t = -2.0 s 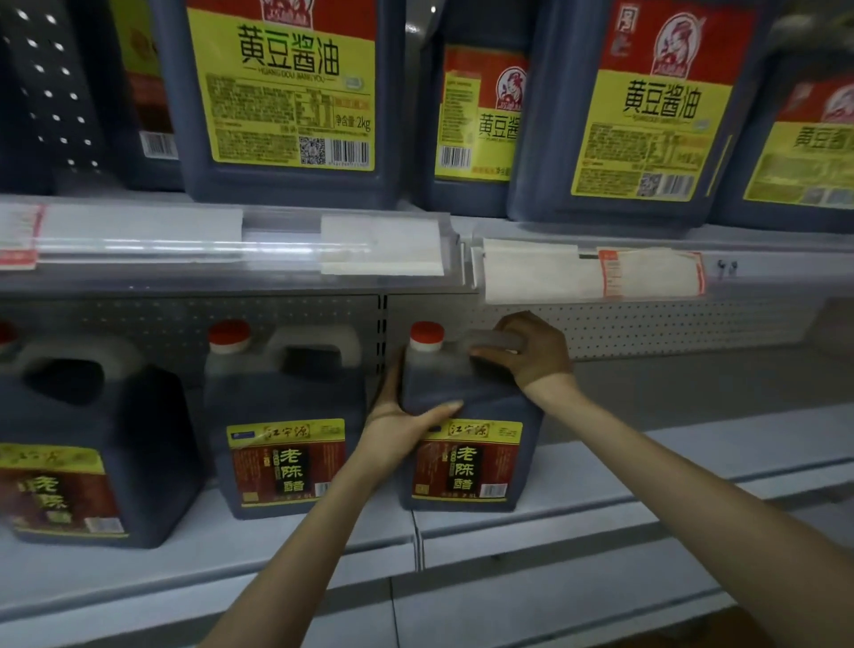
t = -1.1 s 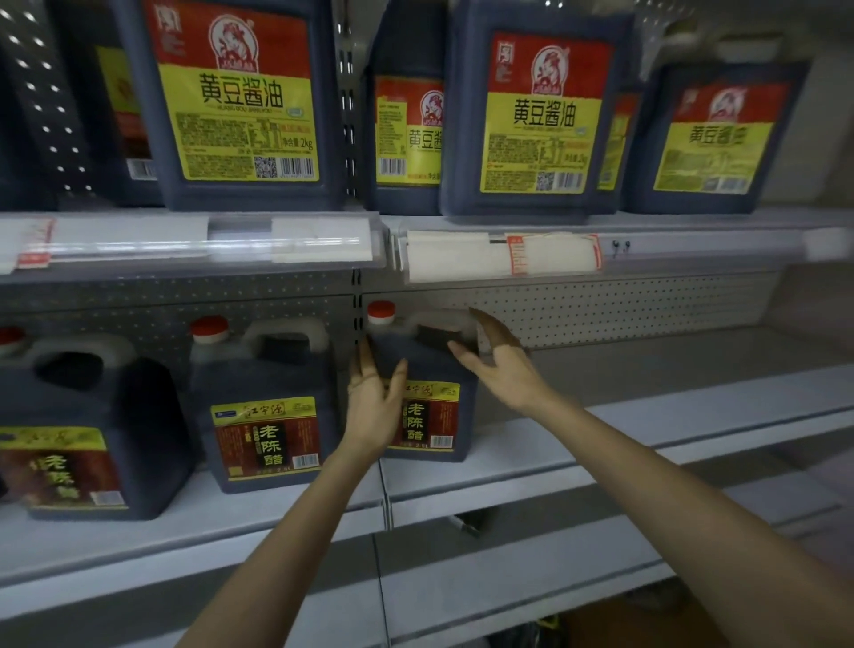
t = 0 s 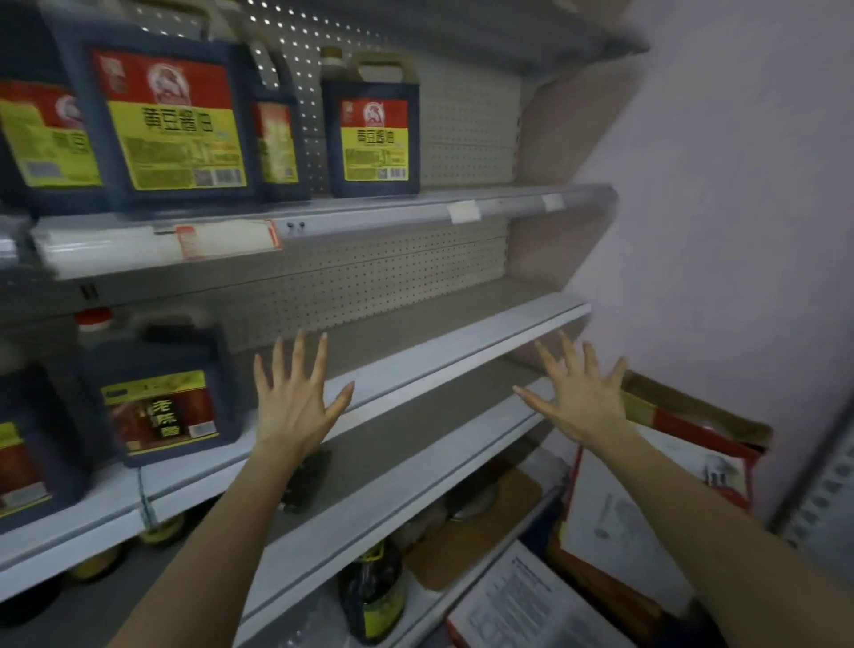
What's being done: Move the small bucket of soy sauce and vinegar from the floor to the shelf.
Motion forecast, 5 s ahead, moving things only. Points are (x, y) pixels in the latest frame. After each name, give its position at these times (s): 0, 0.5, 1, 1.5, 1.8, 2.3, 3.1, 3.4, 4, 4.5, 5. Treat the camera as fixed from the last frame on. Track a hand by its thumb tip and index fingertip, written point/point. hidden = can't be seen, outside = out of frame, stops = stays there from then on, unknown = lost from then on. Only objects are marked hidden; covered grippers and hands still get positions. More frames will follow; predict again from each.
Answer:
left hand: (354, 380)/(322, 338) (492, 390)/(476, 350) (622, 494)/(626, 433) (694, 632)/(679, 570) outside/(688, 640) outside outside outside outside outside outside/(616, 609)
right hand: (516, 385)/(540, 336) (663, 462)/(713, 418) outside outside outside outside outside outside outside outside outside

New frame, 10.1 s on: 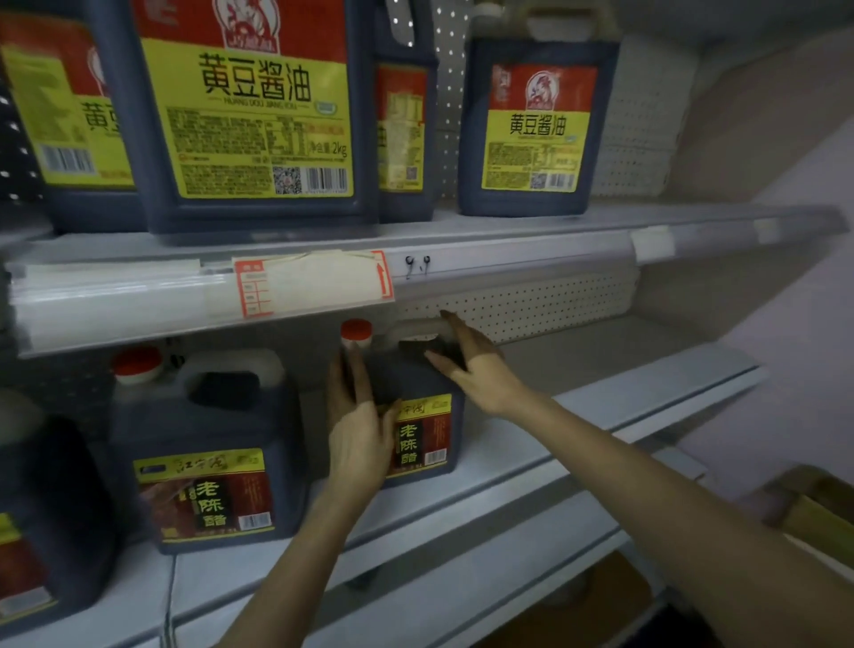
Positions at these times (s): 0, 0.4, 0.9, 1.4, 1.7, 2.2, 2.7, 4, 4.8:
red-capped aged vinegar jug: (411, 405) (394, 408) (394, 408) hidden hidden hidden hidden hidden hidden
left hand: (397, 399)/(347, 342) (516, 370)/(482, 311) outside/(807, 322) outside outside outside outside outside outside
right hand: (428, 351)/(440, 312) (652, 385)/(671, 325) outside outside unknown

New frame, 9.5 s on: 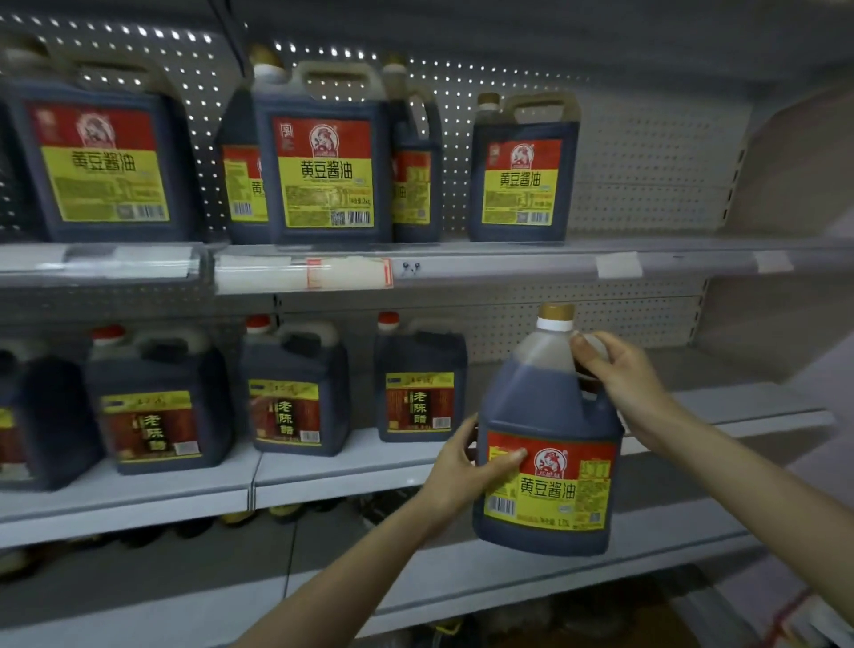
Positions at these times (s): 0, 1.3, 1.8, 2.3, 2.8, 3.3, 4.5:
gold-capped soy sauce jug with red and yellow label: (547, 441) (518, 369) (516, 371) (516, 371) (516, 371) (516, 371) hidden
left hand: (525, 457)/(505, 422) (503, 382)/(491, 372) (516, 383)/(492, 373) (610, 374)/(579, 326) (791, 394)/(758, 329) outside outside
right hand: (569, 337)/(560, 350) (538, 317)/(538, 320) (538, 368)/(568, 357) (763, 426)/(803, 386) outside outside unknown

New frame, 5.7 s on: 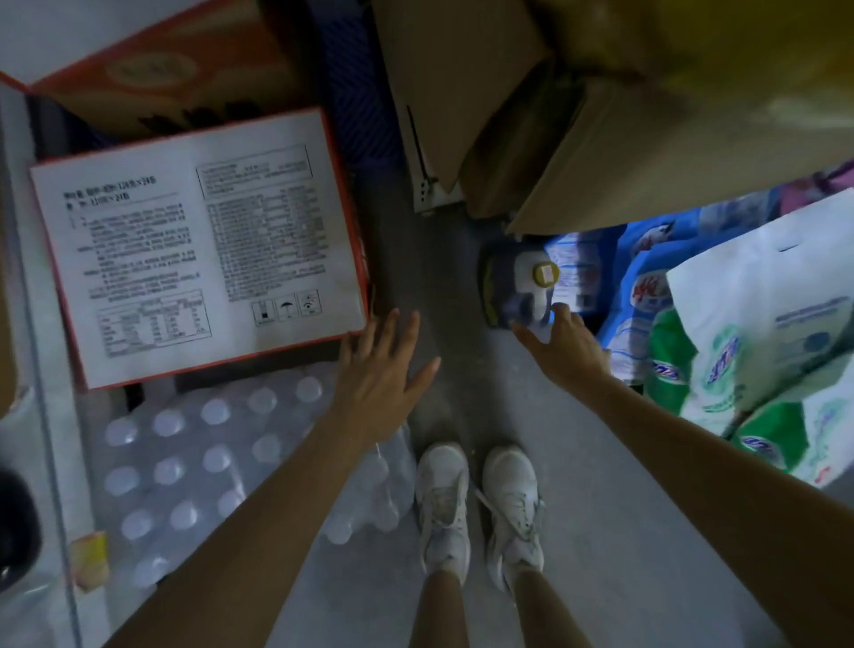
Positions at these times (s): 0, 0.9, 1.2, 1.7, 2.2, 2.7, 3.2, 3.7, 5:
gold-capped rice vinegar jug with green and yellow label: (518, 285) (498, 346) (470, 370) (372, 252) hidden hidden hidden hidden hidden
left hand: (433, 352)/(403, 344) (448, 395)/(410, 343) (430, 403)/(393, 302) (364, 377)/(236, 132) unknown
right hand: (513, 326)/(550, 315) (513, 340)/(526, 345) (490, 361)/(494, 356) unknown

